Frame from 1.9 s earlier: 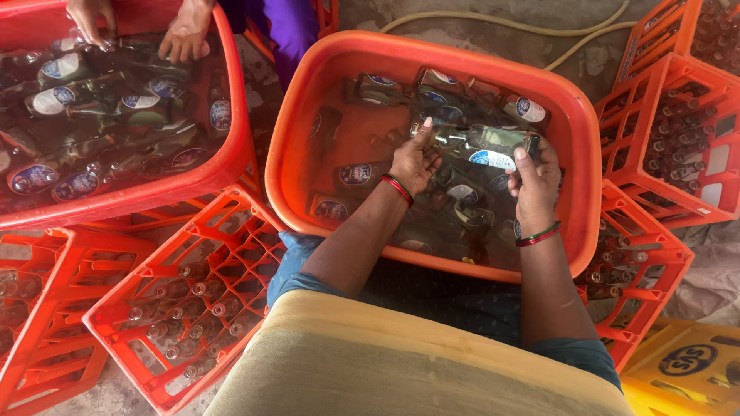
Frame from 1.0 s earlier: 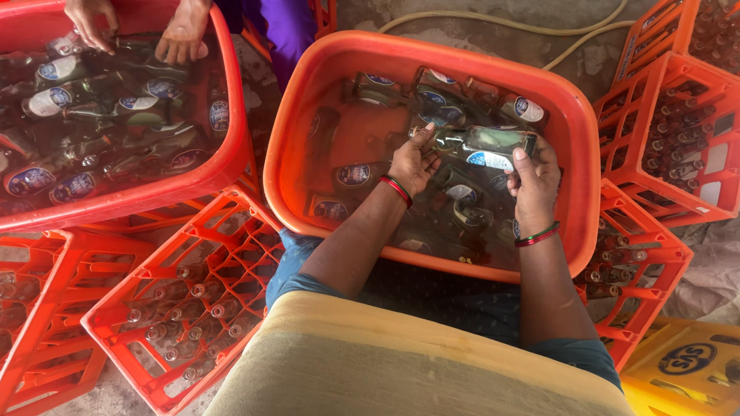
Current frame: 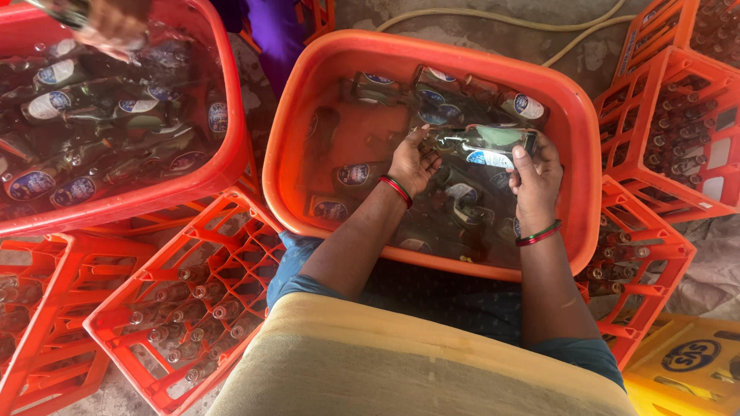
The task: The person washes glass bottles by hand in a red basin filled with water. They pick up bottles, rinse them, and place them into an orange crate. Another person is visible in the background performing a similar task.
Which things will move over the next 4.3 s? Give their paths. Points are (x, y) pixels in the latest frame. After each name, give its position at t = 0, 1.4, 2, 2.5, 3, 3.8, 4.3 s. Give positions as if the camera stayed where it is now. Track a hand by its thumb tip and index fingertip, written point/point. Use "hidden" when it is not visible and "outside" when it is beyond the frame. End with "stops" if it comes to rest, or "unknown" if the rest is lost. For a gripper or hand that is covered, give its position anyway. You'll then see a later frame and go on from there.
glass bottle with white and blue label: (486, 142) (490, 143) (492, 144) (494, 144) (505, 142) (537, 124) (735, 233)
left hand: (425, 126)/(428, 133) (428, 130)/(436, 136) (431, 131)/(442, 142) (433, 132)/(447, 143) (438, 127)/(453, 135) (565, 148)/(509, 78) (673, 255)/(733, 181)
right hand: (518, 147)/(526, 133) (523, 146)/(532, 132) (520, 148)/(536, 131) (516, 151)/(539, 127) (530, 150)/(554, 126) (585, 154)/(545, 154) outside

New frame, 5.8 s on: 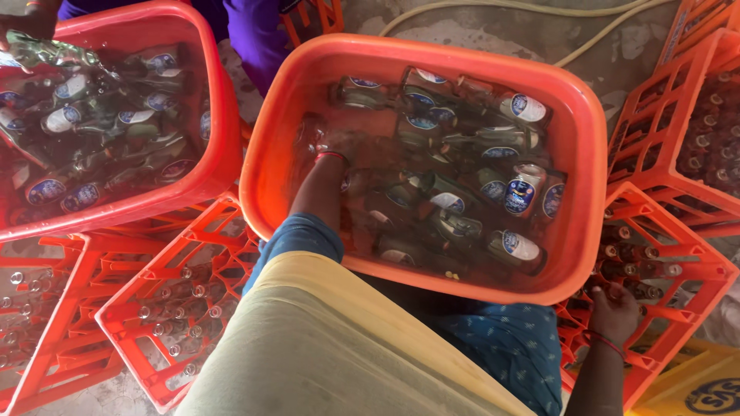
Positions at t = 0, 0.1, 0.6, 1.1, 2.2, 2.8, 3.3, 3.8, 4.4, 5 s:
glass bottle with orange rim and blue label: hidden hidden (362, 159) (418, 147) (449, 174) (448, 175) (448, 176) (449, 173) (491, 177) (473, 174)
left hand: (360, 147)/(359, 135) (365, 153)/(365, 141) (382, 146)/(386, 111) (416, 95)/(393, 66) (401, 144)/(400, 157) (402, 147)/(403, 156) (404, 145)/(399, 158) (404, 145)/(385, 152) (423, 149)/(425, 146) (420, 147)/(423, 131)
right hand: (596, 283)/(612, 282) (601, 283)/(616, 283) (609, 238)/(614, 230) (474, 167)/(487, 156) (464, 173)/(483, 160) (460, 174)/(483, 160) (455, 177)/(478, 162) (455, 178)/(478, 163) (536, 164)/(519, 168) (523, 163)/(505, 171)

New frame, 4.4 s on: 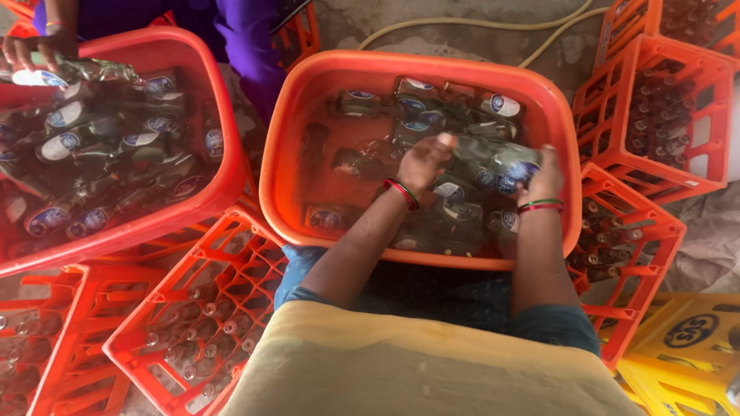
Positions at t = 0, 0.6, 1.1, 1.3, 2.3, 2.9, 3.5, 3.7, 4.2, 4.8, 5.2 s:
glass bottle with orange rim and blue label: (497, 162) (484, 160) (496, 156) (498, 162) (455, 170) (476, 159) (496, 161) (480, 155) (455, 160) (479, 143) (479, 143)
left hand: (432, 145)/(432, 144) (431, 143)/(431, 129) (440, 146)/(442, 139) (432, 136)/(434, 136) (405, 130)/(418, 133) (424, 133)/(430, 134) (437, 137)/(449, 138) (424, 132)/(432, 133) (417, 120)/(425, 123) (408, 121)/(397, 125) (406, 133)/(419, 141)
right hand: (533, 147)/(517, 154) (524, 147)/(508, 156) (532, 153)/(518, 160) (533, 160)/(521, 161) (529, 163)/(524, 155) (524, 158)/(513, 162) (525, 161)/(515, 162) (521, 160)/(513, 161) (514, 159)/(501, 162) (538, 145)/(534, 138) (522, 144)/(538, 127)

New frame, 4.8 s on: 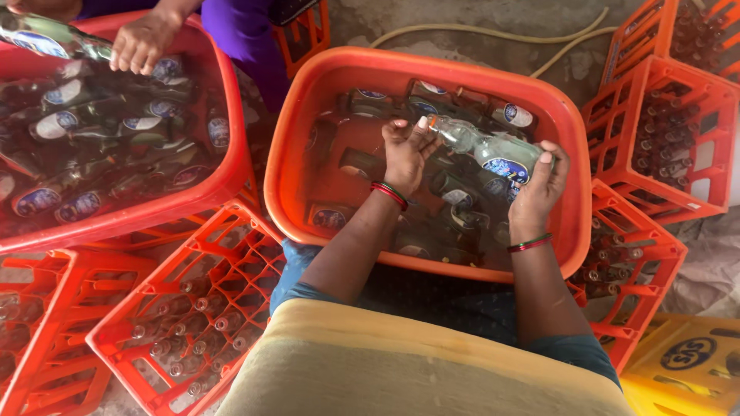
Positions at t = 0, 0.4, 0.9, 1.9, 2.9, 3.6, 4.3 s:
left hand: (421, 122)/(409, 125) (417, 134)/(429, 143) (414, 137)/(436, 147) (434, 139)/(444, 151) (432, 140)/(450, 150) (421, 130)/(442, 139) (419, 127)/(443, 133)
right hand: (551, 155)/(548, 148) (537, 153)/(553, 137) (530, 154)/(549, 137) (527, 154)/(550, 134) (516, 161)/(550, 135) (498, 158)/(530, 134) (498, 154)/(529, 133)

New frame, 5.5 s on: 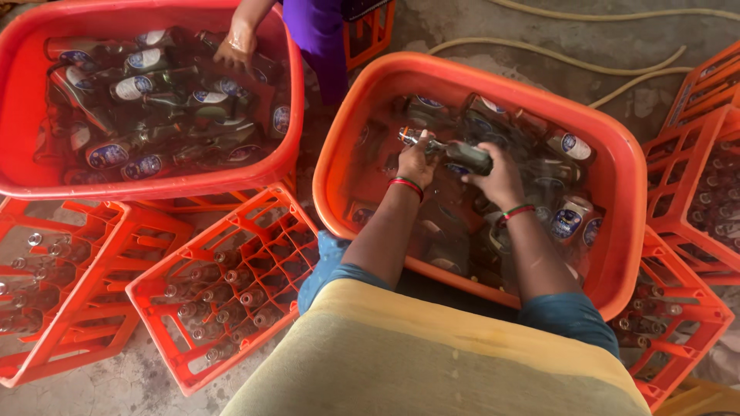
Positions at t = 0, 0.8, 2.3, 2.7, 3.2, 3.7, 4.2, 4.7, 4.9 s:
glass bottle with orange rim and blue label: (451, 151) (440, 155) (526, 177) (533, 180) (545, 181) (545, 182) (546, 183) (598, 192) (728, 271)
left hand: (425, 134)/(425, 135) (423, 140)/(418, 142) (470, 153)/(479, 173) (478, 155)/(489, 179) (483, 157)/(505, 186) (484, 159)/(505, 188) (487, 158)/(507, 189) (614, 227)/(612, 184) (687, 285)/(727, 245)
right hand: (464, 177)/(481, 145) (459, 180)/(471, 150) (551, 200)/(590, 175) (560, 197)/(601, 177) (555, 200)/(598, 177) (552, 199)/(588, 174) (553, 200)/(590, 176) (610, 236)/(658, 206) (698, 266)/outside

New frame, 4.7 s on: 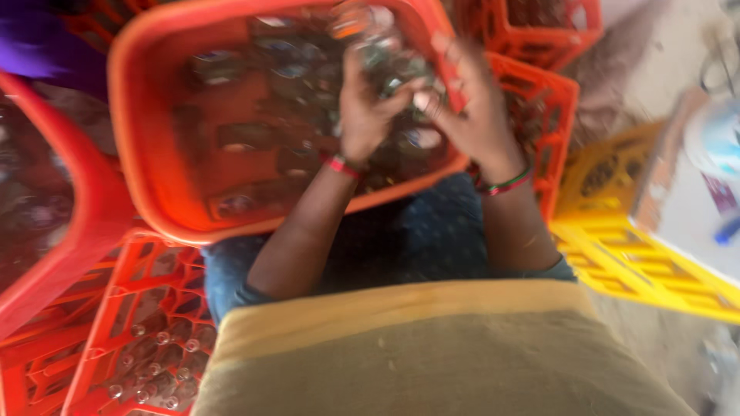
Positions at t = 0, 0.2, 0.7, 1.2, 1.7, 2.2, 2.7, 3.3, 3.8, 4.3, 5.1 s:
glass bottle with orange rim and blue label: (385, 58) (534, 67) (531, 130) (506, 162) hidden hidden hidden hidden hidden hidden hidden
glass bottle with white and blue label: (249, 138) (249, 138) (249, 138) (249, 138) (271, 120) (294, 100) (285, 89) (338, 103) (369, 99) (361, 96) (324, 116)
left hand: (419, 85)/(392, 41) (517, 98)/(525, 41) (299, 87)/(282, 73) (243, 198)/(241, 185) (253, 136)/(246, 118) (287, 133)/(265, 96) (305, 100)/(260, 86) (275, 91)/(288, 91) (296, 101)/(298, 101) (311, 111)/(314, 106) (271, 84)/(278, 93)
right hand: (418, 99)/(439, 41) (506, 80)/(547, 40) (518, 144)/(533, 123) (485, 164)/(502, 154) (536, 137)/(547, 130) (457, 87)/(456, 70) (321, 131)/(319, 87) (376, 73)/(383, 69) (400, 61)/(385, 78) (395, 62)/(392, 74) (376, 76)/(373, 83)

